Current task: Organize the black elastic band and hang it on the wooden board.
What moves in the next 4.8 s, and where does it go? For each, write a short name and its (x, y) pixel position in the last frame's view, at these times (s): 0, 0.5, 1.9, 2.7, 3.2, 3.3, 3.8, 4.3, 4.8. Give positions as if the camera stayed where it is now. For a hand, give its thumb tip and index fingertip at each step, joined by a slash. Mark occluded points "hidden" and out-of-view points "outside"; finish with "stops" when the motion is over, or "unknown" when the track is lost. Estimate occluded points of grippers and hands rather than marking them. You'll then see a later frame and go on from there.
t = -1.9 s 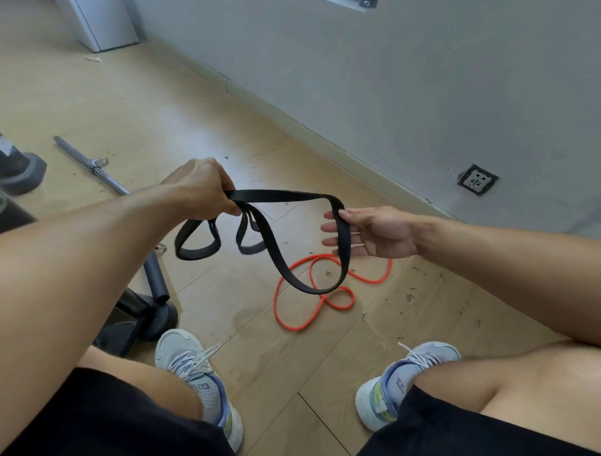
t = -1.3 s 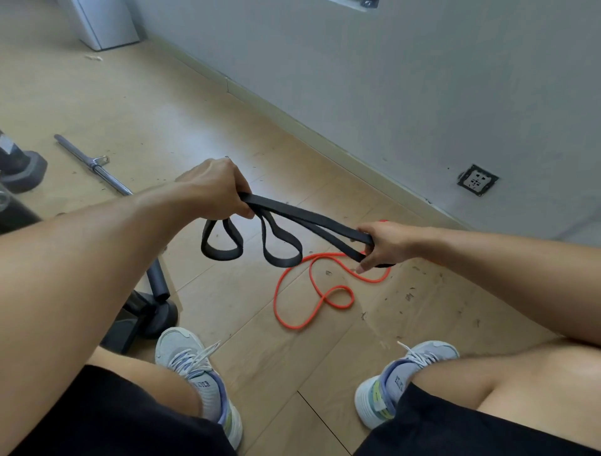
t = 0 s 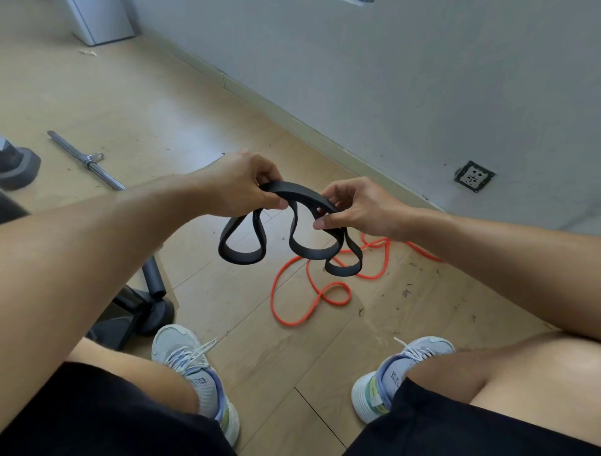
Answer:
black elastic band: (296, 193) (291, 197) (303, 190) (295, 208) (305, 231) (305, 233) (314, 203) (312, 207) (299, 202)
left hand: (288, 201)/(283, 195) (286, 212)/(280, 205) (305, 199)/(306, 187) (298, 162)/(289, 145) (294, 166)/(289, 153) (296, 182)/(293, 162) (292, 191)/(290, 174) (301, 181)/(296, 157) (296, 159)/(284, 139)
right hand: (316, 226)/(317, 212) (306, 213)/(303, 199) (291, 229)/(293, 215) (281, 223)/(279, 220) (286, 227)/(283, 225) (287, 226)/(282, 225) (294, 228)/(293, 221) (283, 250)/(283, 233) (275, 227)/(278, 220)

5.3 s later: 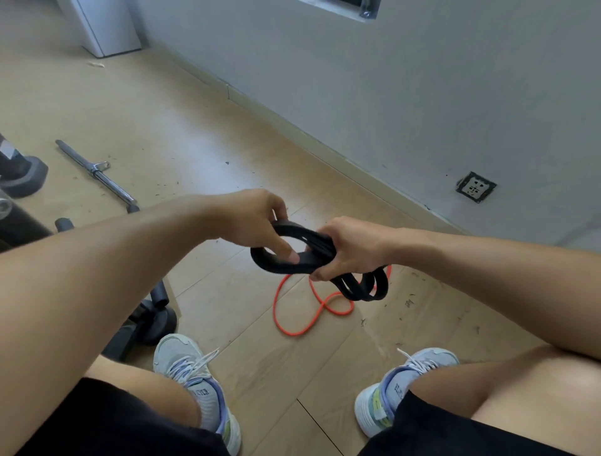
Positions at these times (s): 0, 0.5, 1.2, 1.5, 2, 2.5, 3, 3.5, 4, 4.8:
black elastic band: (317, 252) (307, 261) (293, 237) (297, 234) (301, 233) (303, 223) (332, 195) (372, 160) hidden hidden
left hand: (298, 258)/(285, 233) (280, 295)/(279, 274) (279, 253)/(289, 208) (281, 252)/(291, 185) (287, 254)/(299, 191) (290, 234)/(300, 178) (322, 221)/(320, 203) (352, 182)/(349, 163) unknown
right hand: (312, 276)/(322, 263) (306, 288)/(314, 270) (306, 253)/(296, 237) (315, 244)/(309, 233) (320, 251)/(313, 240) (296, 251)/(296, 231) (340, 216)/(338, 196) (395, 165)/(378, 154) unknown

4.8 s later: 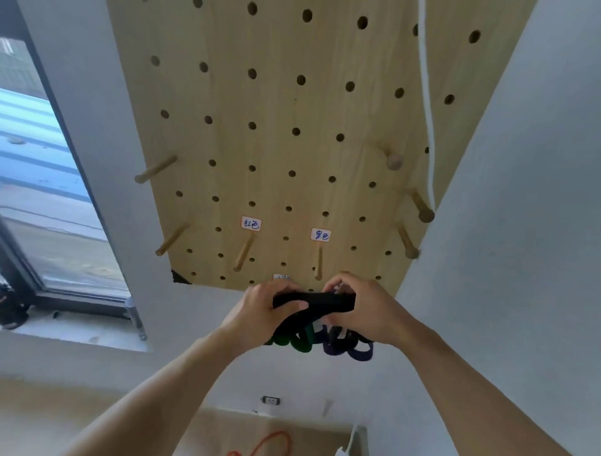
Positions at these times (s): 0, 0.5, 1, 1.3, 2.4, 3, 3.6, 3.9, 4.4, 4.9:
black elastic band: (315, 304) (316, 244) (313, 242) (313, 242) (312, 245) (311, 245) (309, 242) (307, 242) (311, 241) (318, 241)
left hand: (302, 302)/(307, 299) (308, 238)/(310, 232) (305, 238)/(302, 226) (304, 240)/(298, 224) (292, 243)/(296, 231) (303, 245)/(300, 228) (299, 230)/(294, 220) (302, 236)/(293, 223) (305, 233)/(301, 224) (319, 237)/(308, 225)
right hand: (324, 321)/(326, 300) (326, 248)/(328, 232) (327, 238)/(327, 223) (326, 242)/(326, 226) (341, 249)/(332, 230) (325, 246)/(328, 234) (327, 242)/(326, 235) (321, 246)/(320, 235) (329, 247)/(324, 240) (334, 254)/(332, 247)

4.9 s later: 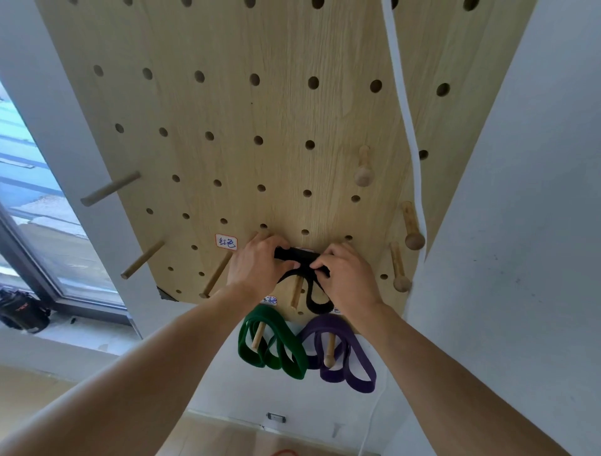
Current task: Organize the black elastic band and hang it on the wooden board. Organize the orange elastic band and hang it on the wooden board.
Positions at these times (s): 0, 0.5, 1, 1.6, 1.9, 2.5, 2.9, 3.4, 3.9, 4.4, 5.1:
black elastic band: (302, 261) (304, 263) (306, 263) (313, 266) (316, 267) (310, 263) (308, 263) (313, 263) (313, 263) hidden hidden
left hand: (297, 260)/(287, 244) (294, 257)/(287, 246) (297, 257)/(289, 246) (295, 256)/(298, 245) (296, 254)/(299, 244) (297, 261)/(296, 244) (293, 263)/(292, 243) (251, 291)/(242, 271) (139, 434)/(131, 417) outside outside
right hand: (318, 277)/(314, 270) (320, 272)/(318, 266) (325, 267)/(322, 263) (326, 272)/(324, 267) (335, 269)/(331, 265) (317, 267)/(316, 254) (314, 265)/(312, 251) (259, 283)/(256, 271) (144, 427)/(148, 402) outside outside

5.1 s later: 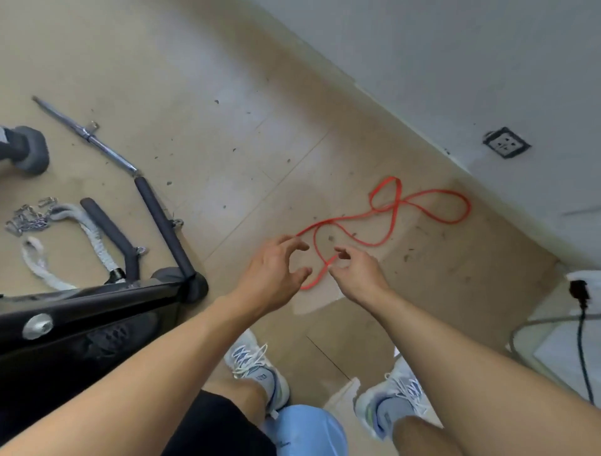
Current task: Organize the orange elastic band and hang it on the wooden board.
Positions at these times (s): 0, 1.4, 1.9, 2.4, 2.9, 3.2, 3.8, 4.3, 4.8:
orange elastic band: (376, 214) (336, 253) (339, 249) (329, 238) (325, 221) (322, 230) (325, 234) (316, 253) (312, 257)
left hand: (310, 269)/(306, 248) (339, 339)/(327, 295) (319, 283)/(308, 275) (316, 284)/(319, 284) (298, 262)/(298, 249) (289, 252)/(291, 236) (260, 234)/(261, 226) (290, 284)/(284, 282) (303, 299)/(294, 287)
right hand: (331, 269)/(332, 250) (327, 279)/(328, 279) (318, 268)/(337, 263) (305, 285)/(310, 286) (310, 267)/(343, 267) (301, 276)/(310, 264) (333, 278)/(338, 271) (338, 301)/(337, 264) (305, 290)/(306, 285)

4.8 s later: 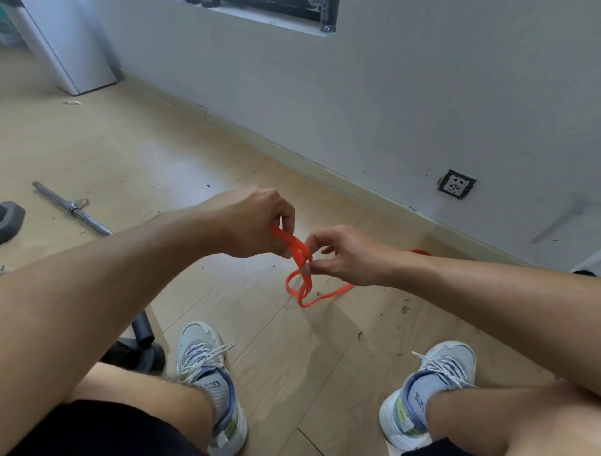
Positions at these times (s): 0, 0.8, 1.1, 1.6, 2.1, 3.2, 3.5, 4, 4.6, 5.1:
orange elastic band: (303, 263) (307, 259) (309, 244) (307, 248) (316, 240) (343, 242) (347, 233) (333, 225) (334, 250) (318, 234)
left hand: (299, 251)/(289, 239) (300, 209)/(281, 206) (251, 255)/(235, 250) (303, 256)/(297, 237) (294, 220)/(296, 222) (256, 191)/(253, 192) (253, 191)/(252, 194) (260, 254)/(250, 224) (328, 244)/(316, 217) (313, 241)/(306, 241)
right hand: (299, 267)/(300, 264) (299, 268)/(305, 261) (311, 247)/(310, 244) (301, 249)/(298, 243) (307, 249)/(307, 246) (351, 262)/(352, 253) (357, 249)/(359, 243) (331, 232)/(332, 224) (318, 235)/(334, 214) (318, 242)/(326, 220)

